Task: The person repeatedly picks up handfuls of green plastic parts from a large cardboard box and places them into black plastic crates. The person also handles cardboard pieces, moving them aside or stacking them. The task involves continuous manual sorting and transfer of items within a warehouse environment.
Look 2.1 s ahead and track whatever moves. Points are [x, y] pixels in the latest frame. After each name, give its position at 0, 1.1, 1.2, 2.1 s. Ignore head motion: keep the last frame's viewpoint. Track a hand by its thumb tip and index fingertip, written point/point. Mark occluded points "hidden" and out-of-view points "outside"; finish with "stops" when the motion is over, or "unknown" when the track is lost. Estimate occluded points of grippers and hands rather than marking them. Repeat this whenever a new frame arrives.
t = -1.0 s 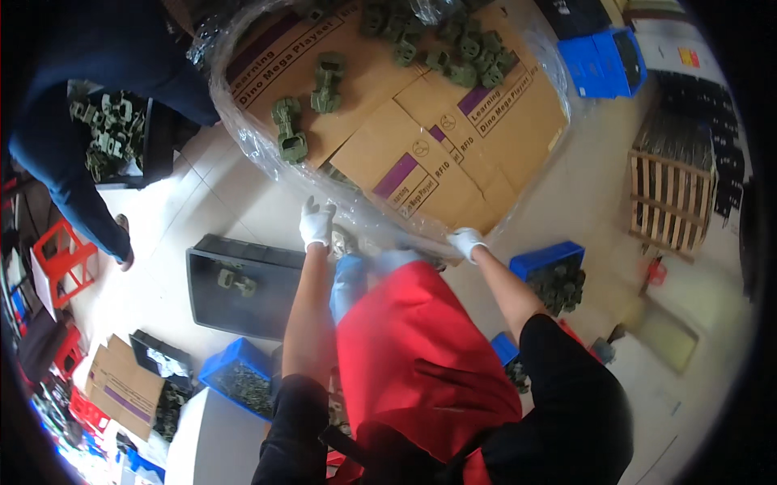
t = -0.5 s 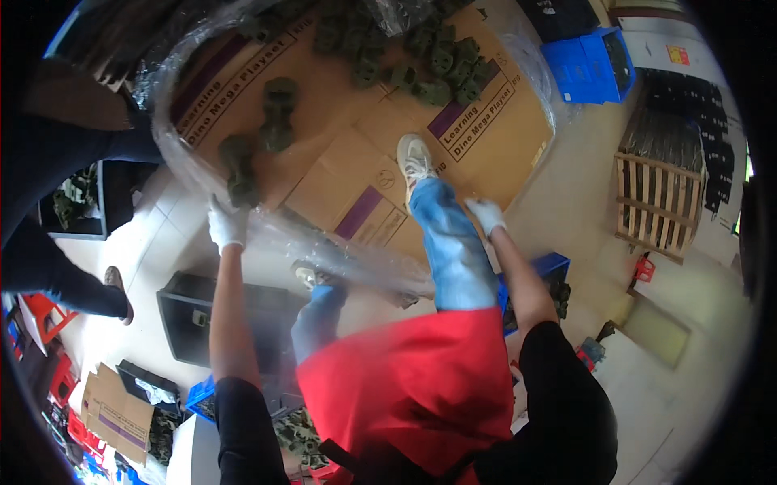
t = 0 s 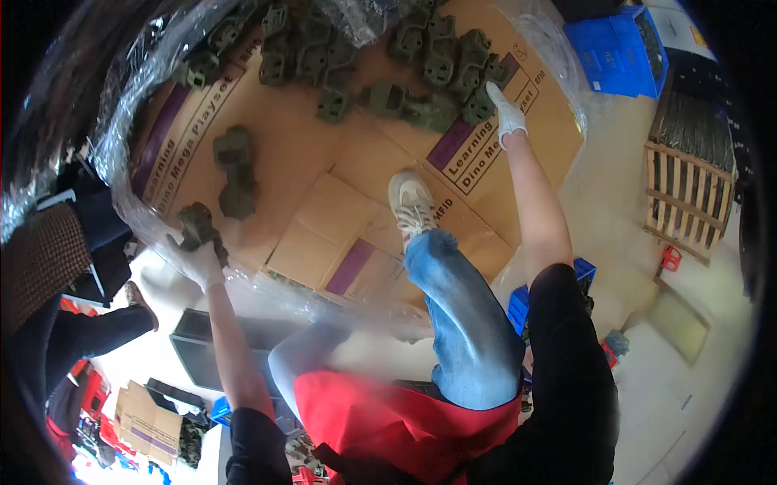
green plastic part: [202, 234] [378, 77] [380, 95] [317, 307]
bunch of green plastic parts: [452, 73] [427, 62] [435, 75] [307, 237]
left hand: [205, 237]/[169, 230] [372, 53]/[354, 48] [384, 73]/[359, 56] [318, 313]/[276, 292]
right hand: [487, 86]/[503, 98] [464, 59]/[445, 56] [470, 73]/[454, 71] [344, 267]/[320, 231]

